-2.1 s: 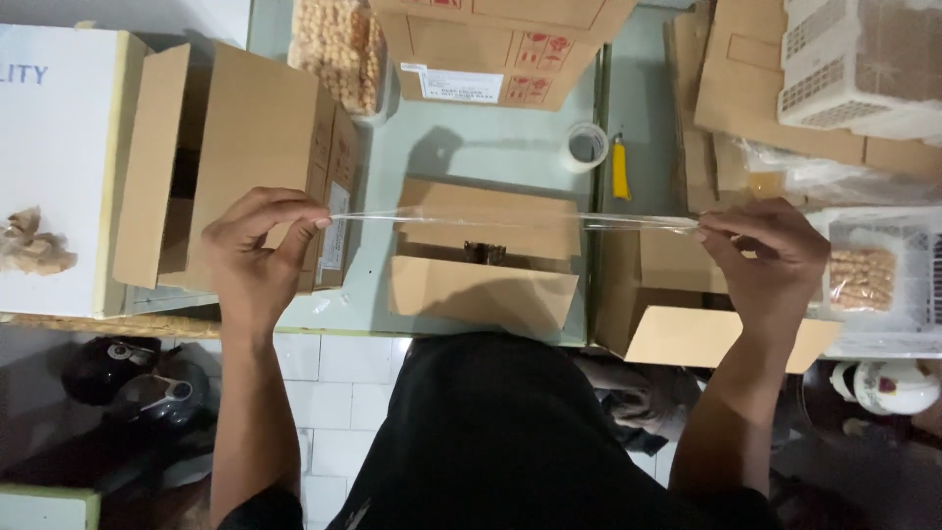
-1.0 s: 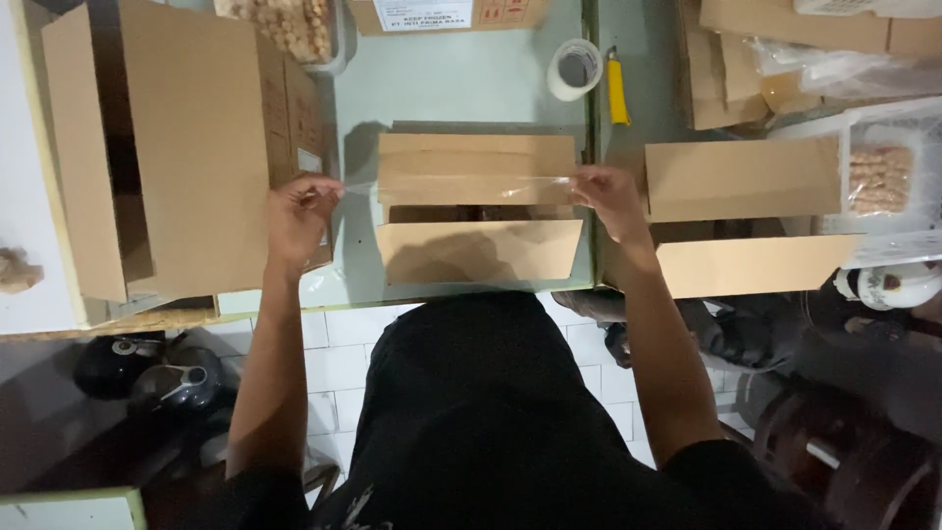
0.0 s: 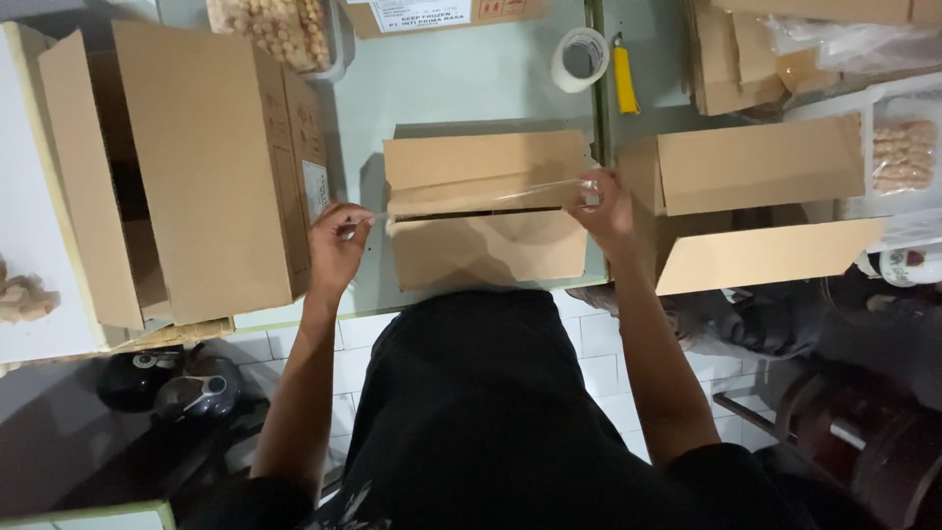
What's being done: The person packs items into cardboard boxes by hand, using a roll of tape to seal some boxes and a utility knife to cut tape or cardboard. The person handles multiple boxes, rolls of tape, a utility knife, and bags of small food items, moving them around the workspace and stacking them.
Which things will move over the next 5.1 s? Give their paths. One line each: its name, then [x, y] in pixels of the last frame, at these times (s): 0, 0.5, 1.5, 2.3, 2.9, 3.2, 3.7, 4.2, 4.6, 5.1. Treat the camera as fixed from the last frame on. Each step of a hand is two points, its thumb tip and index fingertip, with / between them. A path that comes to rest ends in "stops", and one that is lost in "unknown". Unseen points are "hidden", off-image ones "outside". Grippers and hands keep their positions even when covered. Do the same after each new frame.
strip of clear tape: [478, 199] [480, 199] [495, 201] [493, 219] [493, 236] [490, 230] [484, 240] [483, 247] [473, 236] [476, 231]
left hand: [370, 218]/[374, 212] [374, 221]/[377, 216] [362, 212]/[369, 210] [363, 234]/[358, 218] [364, 234]/[352, 224] [363, 232]/[344, 221] [364, 236]/[347, 232] [360, 243]/[357, 249] [356, 235]/[357, 241] [350, 222]/[349, 228]
right hand: [566, 205]/[580, 175] [562, 203]/[580, 172] [637, 183]/[642, 167] [635, 202]/[649, 182] [631, 211]/[647, 188] [621, 218]/[640, 194] [606, 237]/[626, 209] [604, 227]/[617, 205] [591, 210]/[595, 194] [580, 212]/[578, 194]

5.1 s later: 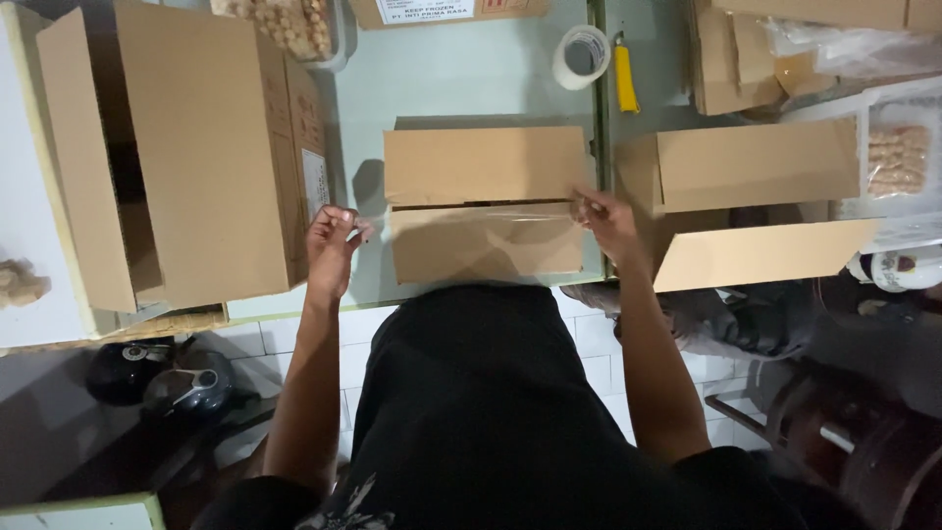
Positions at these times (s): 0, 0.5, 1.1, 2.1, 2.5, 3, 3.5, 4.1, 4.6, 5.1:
strip of clear tape: [474, 222] [478, 222] [481, 216] [486, 214] [482, 223] [481, 224] [500, 245] [538, 193] [368, 284] [398, 294]
left hand: [348, 210]/[346, 216] [355, 202]/[356, 210] [363, 202]/[362, 210] [370, 206]/[370, 217] [357, 216]/[354, 226] [331, 216]/[343, 220] [464, 248]/[471, 196] [442, 263]/[452, 273] [305, 239]/[307, 252] [388, 281]/[415, 265]
right hand: [578, 206]/[577, 189] [577, 207]/[568, 194] [589, 198]/[581, 188] [594, 189]/[596, 185] [590, 212]/[610, 195] [597, 214]/[608, 207] [545, 251]/[561, 199] [636, 124]/[693, 89] [402, 307]/[396, 258] [401, 289]/[381, 265]

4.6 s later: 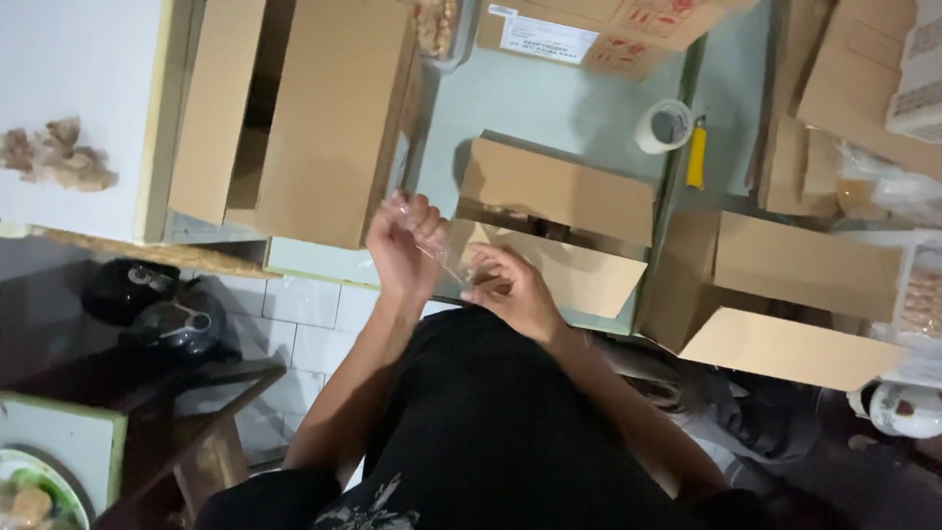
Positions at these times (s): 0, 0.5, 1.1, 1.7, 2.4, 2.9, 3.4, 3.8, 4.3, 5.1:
strip of clear tape: [442, 264] [456, 283] [381, 265] [365, 263] outside hidden hidden hidden hidden hidden
small cardboard box: [552, 228] [552, 228] [552, 228] [552, 228] [552, 228] [547, 231] [545, 219] [542, 233] [530, 234] [749, 298]
left hand: [404, 204]/[399, 217] [449, 270]/[474, 264] [398, 280]/[398, 259] [365, 253]/[371, 256] outside/[0, 190] outside unknown
right hand: [465, 294]/[471, 248] [463, 278]/[453, 251] [515, 305]/[505, 280] [561, 305]/[560, 285] [611, 239]/[606, 225] [617, 243]/[636, 219] [576, 269]/[605, 229] [586, 255]/[591, 231] [589, 249]/[602, 237] [921, 348]/[932, 313]

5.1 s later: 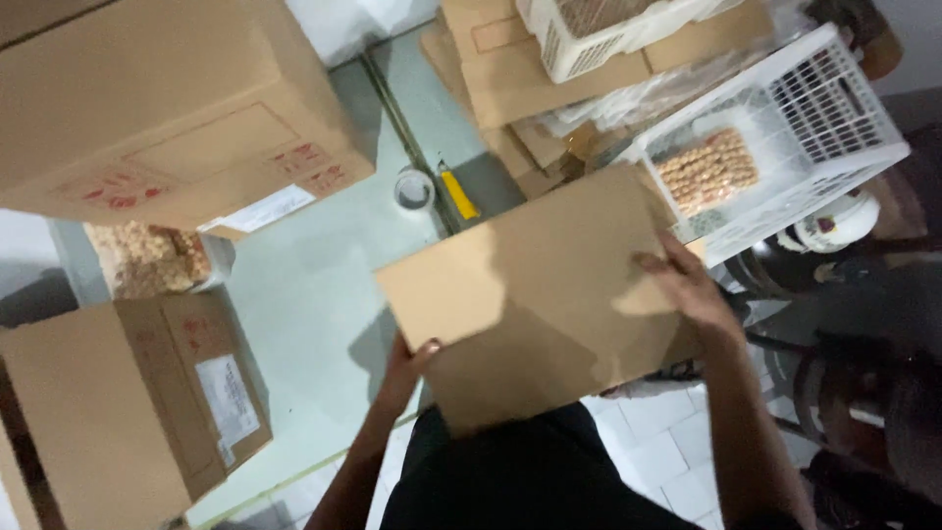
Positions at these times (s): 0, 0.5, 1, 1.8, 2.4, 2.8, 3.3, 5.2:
small cardboard box: [537, 299] [600, 265] stops
clear bag of small round food items: [705, 172] [705, 172] [705, 172] [705, 172] hidden hidden hidden [674, 149]
left hand: [438, 342]/[419, 318] [543, 286]/[515, 296] [437, 328]/[400, 294] [416, 347]/[392, 300] [413, 345]/[386, 298] [423, 333]/[384, 299] [426, 344]/[398, 303] [342, 386]/[290, 355]
right hand: [649, 271]/[651, 228] [674, 223]/[685, 208] [555, 157]/[556, 127] [512, 131]/[505, 90] [521, 131]/[507, 70] [533, 126]/[524, 89] [508, 150]/[501, 107] [685, 199]/[686, 185]

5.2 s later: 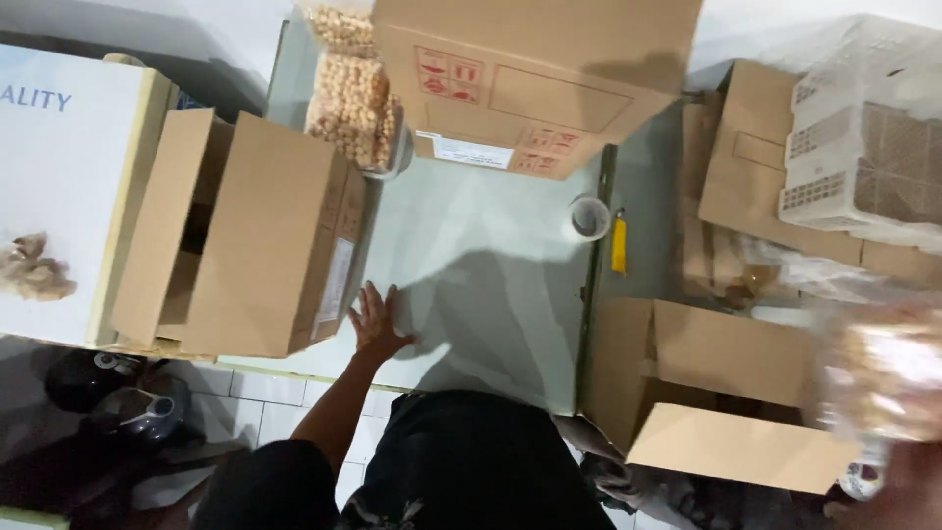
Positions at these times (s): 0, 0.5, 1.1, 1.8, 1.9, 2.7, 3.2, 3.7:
clear bag of small round food items: [880, 371] [451, 293] stops
left hand: [414, 342]/[392, 287] [399, 360]/[390, 298] [378, 317]/[375, 292] [666, 261]/[665, 261] [693, 262]/[687, 259] [716, 223]/[702, 212] [676, 242]/[667, 246] [678, 230]/[678, 225]
right hand: [856, 415]/[862, 404] [456, 301]/[471, 290] [619, 298]/[627, 265] [740, 277]/[742, 233] [737, 275]/[741, 231] [749, 274]/[754, 230] [709, 278]/[735, 212] [730, 274]/[744, 207]

